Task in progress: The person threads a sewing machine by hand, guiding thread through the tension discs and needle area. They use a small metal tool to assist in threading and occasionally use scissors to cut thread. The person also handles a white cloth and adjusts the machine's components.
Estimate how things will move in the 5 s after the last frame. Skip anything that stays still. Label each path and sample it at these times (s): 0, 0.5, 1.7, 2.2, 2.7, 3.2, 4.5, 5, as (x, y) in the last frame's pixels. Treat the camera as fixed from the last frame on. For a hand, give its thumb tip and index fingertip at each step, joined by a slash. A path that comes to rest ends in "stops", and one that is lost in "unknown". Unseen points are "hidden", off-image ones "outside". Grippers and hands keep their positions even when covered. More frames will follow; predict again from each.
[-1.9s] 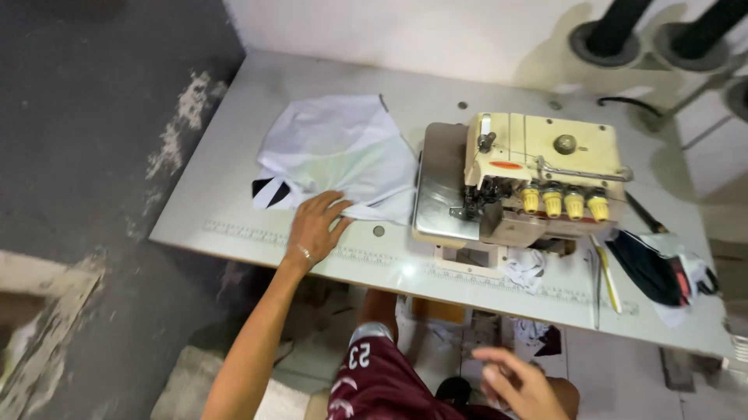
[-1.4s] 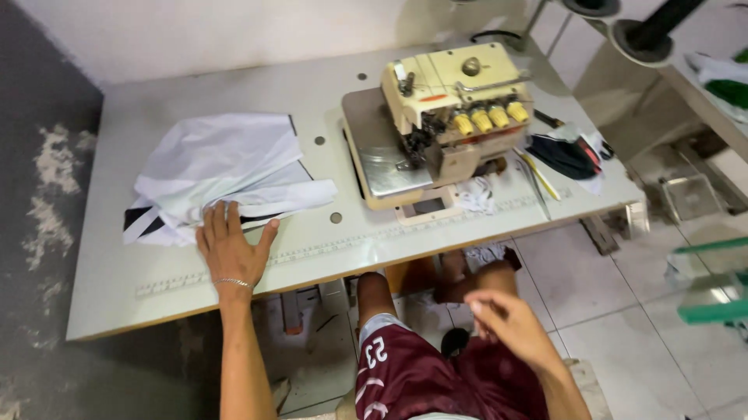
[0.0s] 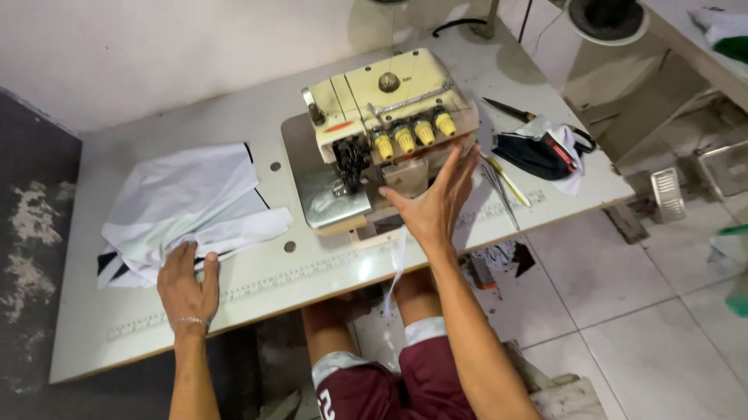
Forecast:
sewing machine front cover: (406, 181) (416, 193) (421, 210) stops
metal tweezers: (503, 196) (503, 196) (503, 196) (503, 196) (503, 196) (503, 196) hidden (502, 176)
left hand: (213, 253)/(193, 243) (214, 249)/(189, 239) (222, 252)/(184, 232) (226, 256)/(209, 244) (456, 339)/(451, 323) (376, 362)/(363, 341) (408, 351)/(398, 329) (424, 353)/(414, 329)

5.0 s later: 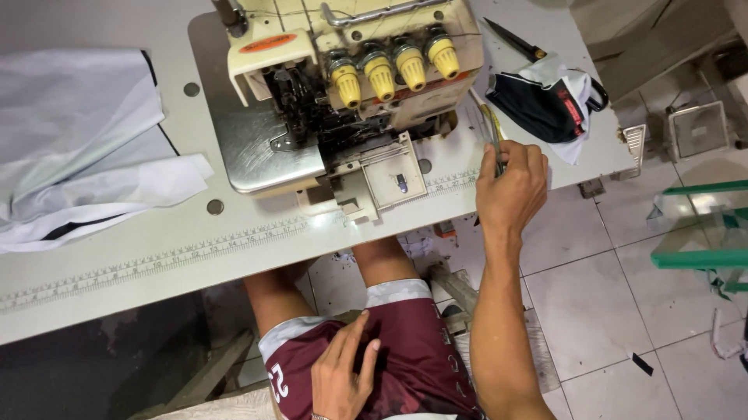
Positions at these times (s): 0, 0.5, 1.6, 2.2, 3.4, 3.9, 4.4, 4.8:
metal tweezers: (491, 134) (423, 161) (398, 209) (498, 205) (527, 151) (586, 155) (516, 182) (442, 153)
left hand: (376, 342)/(367, 314) (371, 338)/(364, 310) (369, 207)/(359, 168) (360, 202)/(380, 200) (364, 205)/(381, 192) (379, 248)/(394, 233) (362, 366)/(358, 363) (252, 388)/(244, 384)
right hand: (491, 149)/(498, 150) (432, 176)/(437, 169) (409, 210)/(403, 207) (463, 189)/(468, 178) (498, 127)/(488, 126) (504, 76)/(492, 70) (466, 159)/(463, 156) (407, 130)/(426, 114)

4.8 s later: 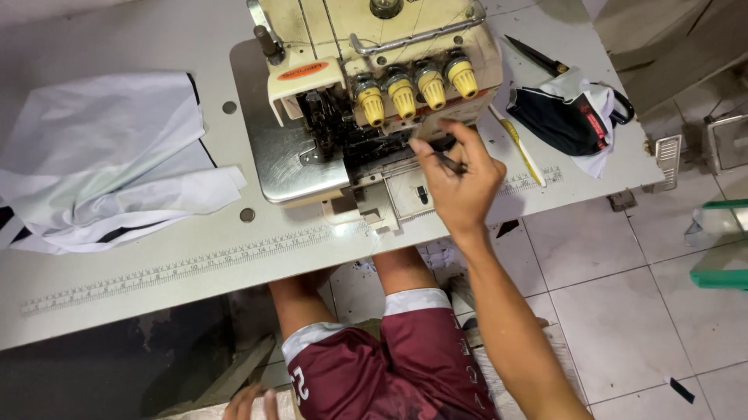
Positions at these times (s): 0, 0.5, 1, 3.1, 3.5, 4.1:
metal tweezers: (450, 163) (430, 227) (410, 352) (490, 166) stops
black, white and red fabric piece: (565, 118) (565, 118) (565, 118) (587, 53) outside (534, 109)
left hand: (269, 389)/(262, 385) (353, 327)/(350, 309) (393, 256)/(395, 215) (307, 363)/(295, 336) (312, 375)/(302, 346) (352, 364)/(348, 337)
right hand: (416, 142)/(435, 126) (395, 220)/(399, 199) (389, 347)/(388, 319) (595, 66)/(602, 46) outside (517, 124)/(535, 116)

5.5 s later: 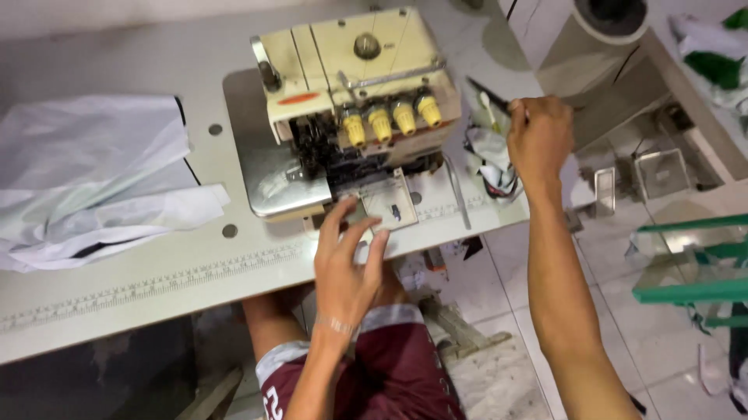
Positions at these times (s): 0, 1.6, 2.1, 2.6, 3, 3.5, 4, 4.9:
black scissors: (500, 102) (435, 260) (489, 249) (555, 137) (525, 133) (529, 139) stops
left hand: (382, 235)/(376, 225) (396, 298)/(397, 293) (305, 385)/(312, 387) unknown
right hand: (514, 105)/(519, 107) (401, 258)/(420, 252) (439, 239)/(443, 232) (539, 120)/(539, 99) (510, 108)/(521, 101) (395, 180)/(394, 175) (352, 176)/(352, 172) (371, 174)/(373, 178)

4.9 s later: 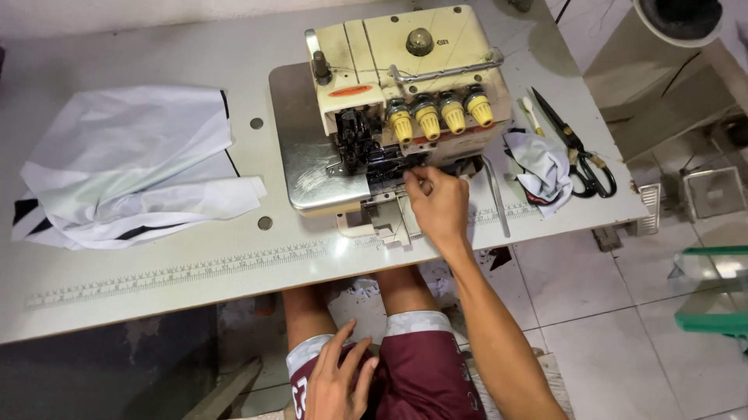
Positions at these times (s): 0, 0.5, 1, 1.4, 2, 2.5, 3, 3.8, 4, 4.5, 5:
metal tweezers: (496, 196) (496, 196) (496, 196) (495, 182) (431, 255) (418, 256) (427, 253) (402, 252) (404, 251) (455, 191) (436, 168)
left hand: (374, 358)/(369, 338) (415, 216)/(430, 189) (406, 222)/(411, 216) (396, 237)/(394, 227) (398, 241)/(395, 233) (404, 242)/(404, 234) (391, 239)/(393, 230) (375, 238)/(382, 231) (375, 237)/(381, 231) (278, 241)/(303, 237) (325, 231)/(320, 231)
right hand: (407, 174)/(408, 179) (427, 226)/(424, 227) (490, 224)/(496, 220) (495, 197)/(502, 187) (447, 259)/(445, 246) (442, 253)/(437, 247) (449, 255)/(445, 245) (428, 250)/(422, 245) (430, 250)/(421, 247) (478, 197)/(469, 200) (457, 173)/(446, 174)

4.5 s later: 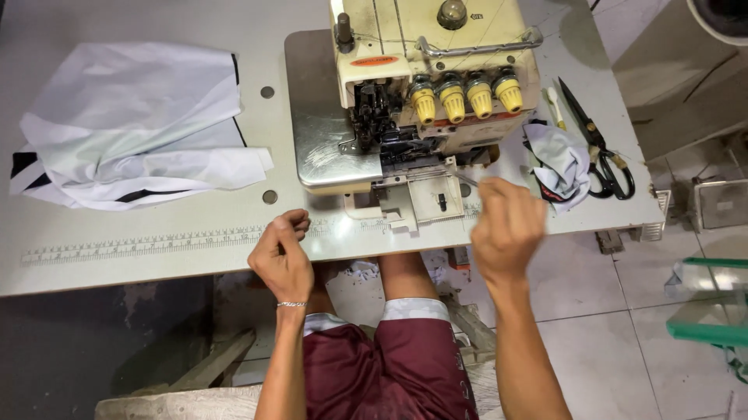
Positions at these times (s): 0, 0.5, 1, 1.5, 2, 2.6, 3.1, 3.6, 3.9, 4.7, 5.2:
metal tweezers: (470, 180) (451, 154) (448, 152) (446, 152) (443, 152) (441, 153) (435, 153) (436, 152) (435, 157) (432, 194) (567, 151)
left hand: (279, 217)/(305, 216) (328, 211)/(323, 210) (330, 212)/(324, 211) (328, 213)/(324, 210) (328, 212)/(323, 211) (327, 213)/(324, 212) (330, 214)/(323, 213) (329, 215)/(324, 213) (329, 216)/(324, 212) (402, 194)/(401, 174) (404, 185)/(408, 181)
right hand: (491, 188)/(480, 190) (470, 161)/(458, 162) (468, 158)/(457, 159) (466, 156)/(460, 163) (463, 156)/(455, 160) (461, 156)/(454, 159) (461, 157)/(450, 155) (457, 160)/(445, 158) (456, 163)/(447, 165) (450, 197)/(444, 199) (547, 132)/(540, 134)

